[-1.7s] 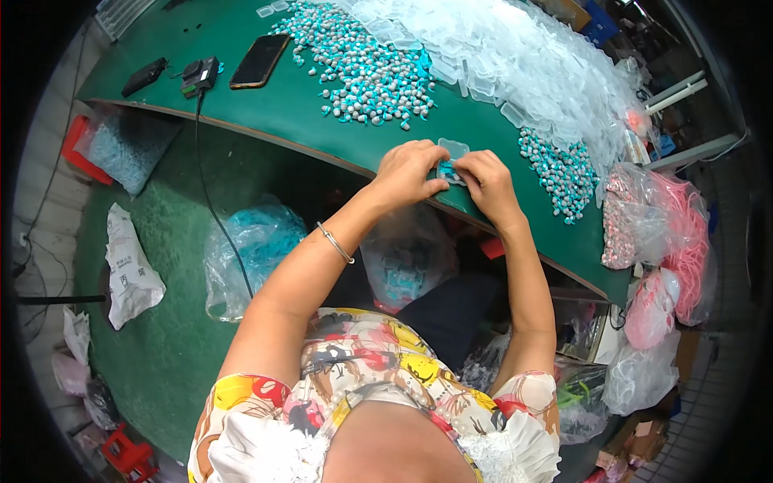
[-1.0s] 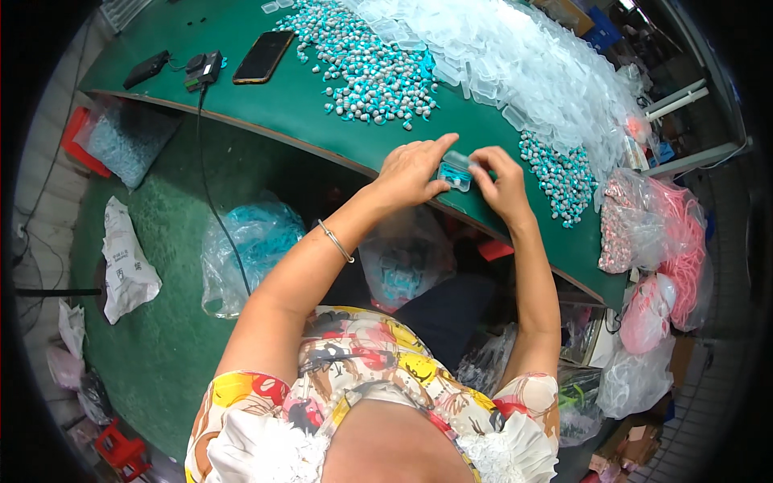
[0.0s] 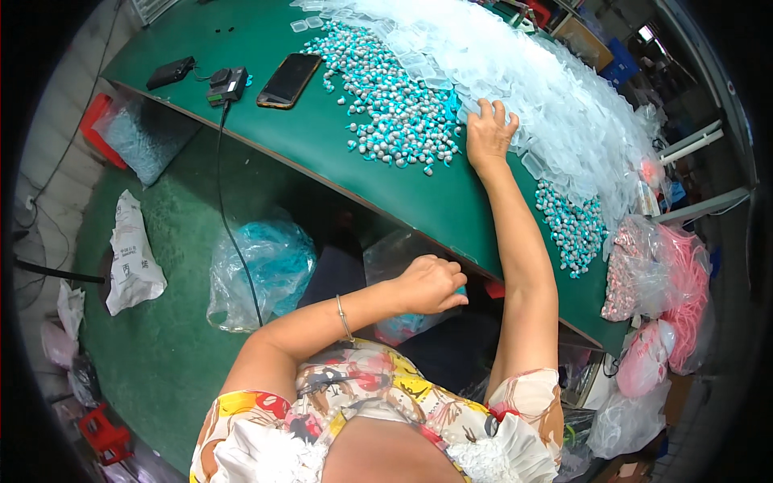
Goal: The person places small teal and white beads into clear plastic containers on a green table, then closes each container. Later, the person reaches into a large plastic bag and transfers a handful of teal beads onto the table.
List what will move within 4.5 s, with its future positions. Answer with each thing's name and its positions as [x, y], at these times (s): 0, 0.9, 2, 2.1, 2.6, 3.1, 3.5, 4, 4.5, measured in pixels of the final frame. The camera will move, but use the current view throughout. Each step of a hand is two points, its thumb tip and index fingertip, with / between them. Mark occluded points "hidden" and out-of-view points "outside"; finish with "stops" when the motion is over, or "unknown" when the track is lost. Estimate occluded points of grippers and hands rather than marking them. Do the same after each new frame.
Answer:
small clear hinged container: hidden [529, 207] [482, 217] [482, 217] [482, 217] [482, 217] [483, 215] [480, 216] [477, 216]
small clear hinged container: hidden [519, 191] [530, 208] stops
teal and white bead: hidden hidden hidden hidden [530, 212] [489, 228] [484, 229] stops
left hand: [462, 297]/[456, 283] [451, 112]/[456, 110] [445, 190]/[451, 189] [447, 197]/[452, 193] [460, 201]/[464, 194] [473, 225]/[477, 220] [474, 224]/[479, 221] [473, 241]/[478, 214] [469, 240]/[475, 215]
right hand: [474, 125]/[475, 120] [519, 210]/[527, 204] [543, 186]/[540, 186] [544, 186]/[541, 187] [534, 213]/[531, 208] [489, 234]/[494, 232] [492, 230]/[491, 226] [491, 234]/[489, 228] [503, 162]/[502, 156]

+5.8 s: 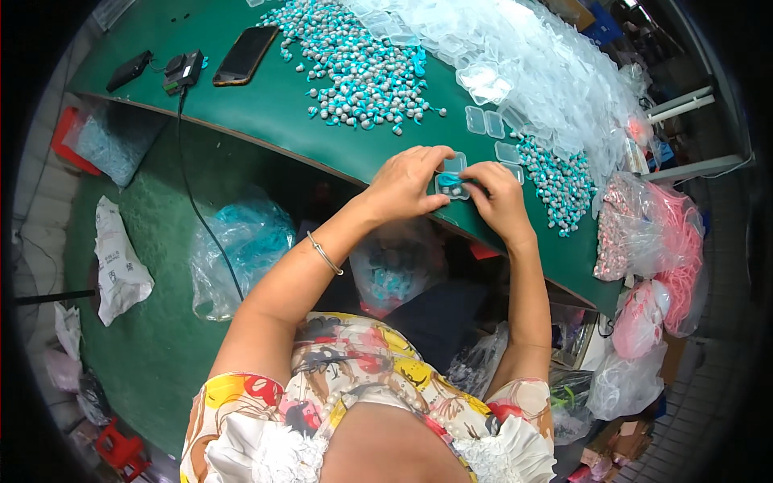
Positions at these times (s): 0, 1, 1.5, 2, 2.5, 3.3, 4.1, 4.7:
small clear hinged container: [452, 176] [456, 185] [457, 228] hidden hidden hidden hidden hidden
small clear hinged container: [510, 163] [510, 163] [509, 164] [475, 167] [463, 170] [463, 167] [464, 171] [464, 174]
teal plastic clip: hidden hidden hidden hidden hidden hidden [422, 65] [474, 181]
left hand: [444, 200]/[451, 159] [446, 193]/[450, 173] [451, 232]/[446, 219] [450, 191]/[458, 185] [437, 113]/[439, 111] [461, 180]/[463, 174] [461, 193]/[456, 175] [454, 196]/[456, 171]
right hand: [467, 184]/[467, 175] [458, 196]/[464, 178] [492, 180]/[493, 172] [467, 189]/[469, 179] [512, 142]/[515, 136] [473, 187]/[476, 182] [423, 75]/[428, 68] [490, 190]/[489, 180]

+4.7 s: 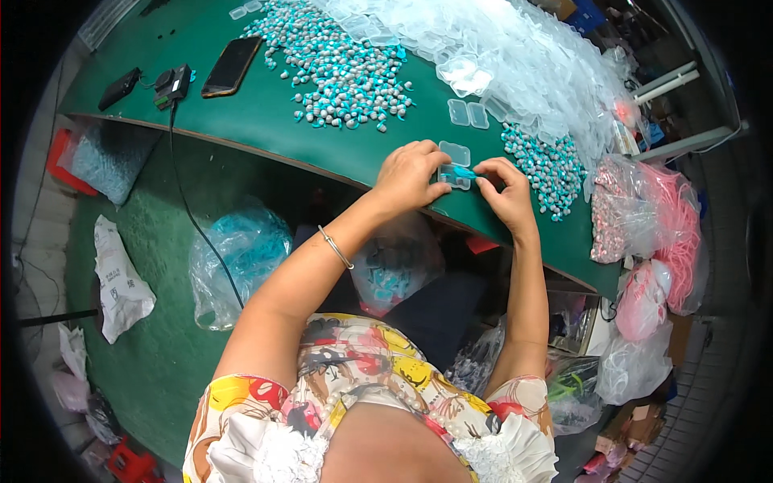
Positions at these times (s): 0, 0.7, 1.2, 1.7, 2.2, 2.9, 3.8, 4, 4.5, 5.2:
small clear hinged container: [454, 167] [457, 168] [459, 176] [454, 236] hidden hidden hidden hidden hidden hidden
small clear hinged container: [469, 114] [469, 114] [469, 114] [469, 114] [472, 134] [442, 173] stops
left hand: [445, 188]/[445, 163] [448, 189]/[448, 155] [454, 181]/[448, 168] [448, 243]/[439, 229] [406, 135]/[408, 123] [403, 140]/[400, 136] [434, 183]/[433, 172] [440, 191]/[439, 164] [439, 199]/[438, 172] [434, 198]/[434, 167]
right hand: [480, 180]/[478, 171] [468, 160]/[471, 148] [461, 185]/[463, 168] [462, 119]/[486, 108] [470, 130]/[475, 111] [510, 140]/[509, 134] [450, 183]/[455, 180] [459, 139]/[457, 138] [401, 66]/[402, 66] [461, 183]/[455, 172]

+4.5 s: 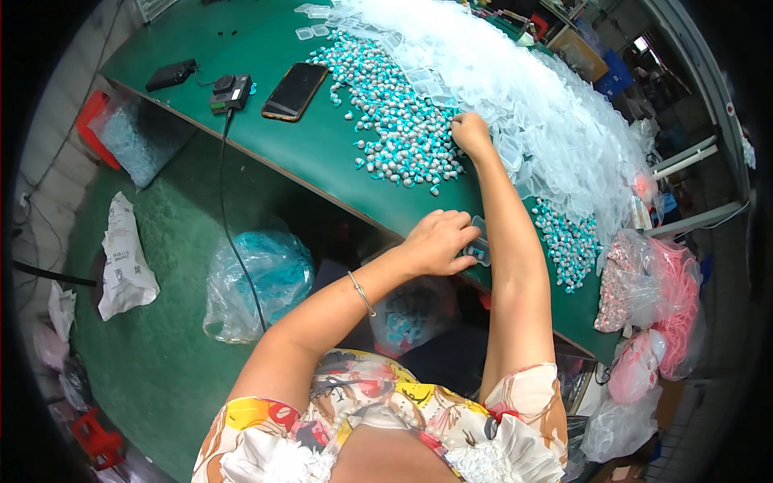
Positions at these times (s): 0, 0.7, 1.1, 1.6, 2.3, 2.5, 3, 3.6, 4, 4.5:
small clear hinged container: [478, 242] [478, 238] [478, 237] [478, 246] [480, 246] [481, 246] [481, 246] [477, 252] [474, 287] hidden
small clear hinged container: hidden hidden hidden hidden hidden hidden hidden hidden [527, 187] [506, 227]
left hand: [471, 262]/[474, 237] [466, 260]/[472, 232] [467, 260]/[470, 233] [468, 258]/[480, 227] [468, 257]/[478, 229] [469, 257]/[479, 229] [468, 257]/[478, 233] [471, 256]/[465, 245] [469, 291]/[458, 282] [449, 205]/[445, 194]
right hand: [451, 125]/[450, 124] [493, 250]/[490, 240] [500, 233]/[497, 218] [497, 247]/[499, 235] [490, 264]/[491, 254] [483, 269]/[487, 252] [486, 275]/[485, 258] [477, 260]/[482, 247] [522, 186]/[529, 177] [516, 234]/[517, 229]

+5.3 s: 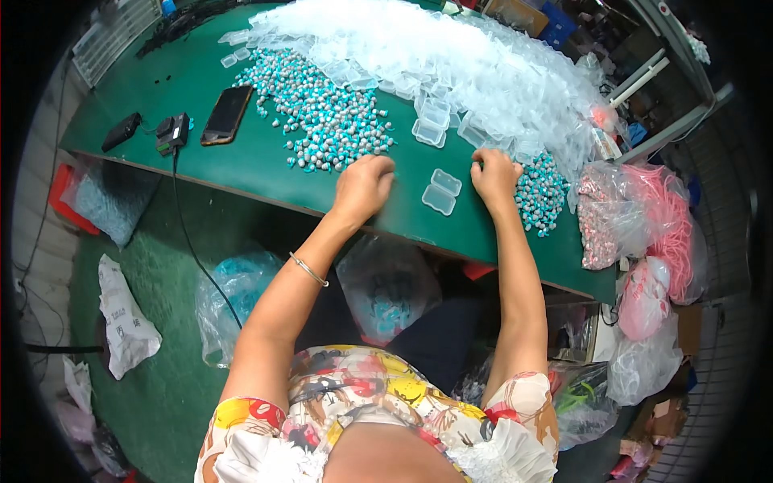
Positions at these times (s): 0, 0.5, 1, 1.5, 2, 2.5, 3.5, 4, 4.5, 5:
small clear hinged container: [442, 192] [446, 189] [426, 192] [422, 196] [421, 197] [420, 194] [419, 196] [421, 203] [421, 209] hidden
teal plastic clip: hidden hidden hidden hidden hidden [393, 108] [419, 202] hidden hidden hidden
left hand: [390, 174]/[389, 167] [433, 197]/[433, 189] [419, 214]/[421, 184] [420, 219]/[418, 191] [420, 220]/[418, 194] [417, 218]/[414, 189] [413, 218]/[410, 187] [415, 208]/[414, 187] [414, 213]/[409, 204] [402, 304]/[403, 288]
right hand: [475, 163]/[478, 158] [447, 207]/[446, 200] [448, 170]/[439, 161] [393, 100]/[390, 93] [385, 91]/[382, 88] [405, 114]/[404, 109] [434, 185]/[433, 175] [428, 211]/[428, 195] [422, 215]/[419, 201] [431, 219]/[428, 214]

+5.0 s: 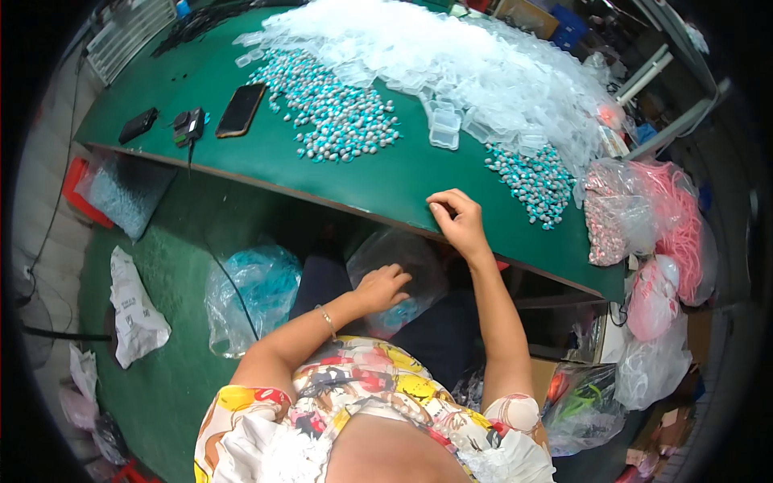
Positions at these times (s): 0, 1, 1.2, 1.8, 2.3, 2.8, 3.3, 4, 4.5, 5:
large clear bag of teal pieces: [252, 296] [239, 294] [234, 290] [238, 283] [247, 293] [248, 297] [247, 295] [248, 293] [234, 289] [234, 291]
left hand: [407, 295]/[408, 279] [287, 282]/[276, 282] [267, 288]/[245, 286] [304, 274]/[308, 272] [253, 289]/[255, 294] [283, 268]/[272, 267] [278, 273]/[273, 269] [283, 301]/[282, 300] [280, 295]/[271, 293] [285, 293]/[271, 286]
right hand: [432, 207]/[430, 203] [362, 193]/[354, 191] [368, 194]/[361, 191] [369, 188]/[363, 186] [330, 199]/[317, 167] [323, 193]/[303, 168] [321, 192]/[300, 170] [344, 195]/[331, 171] [352, 190]/[336, 168] [352, 194]/[332, 173]

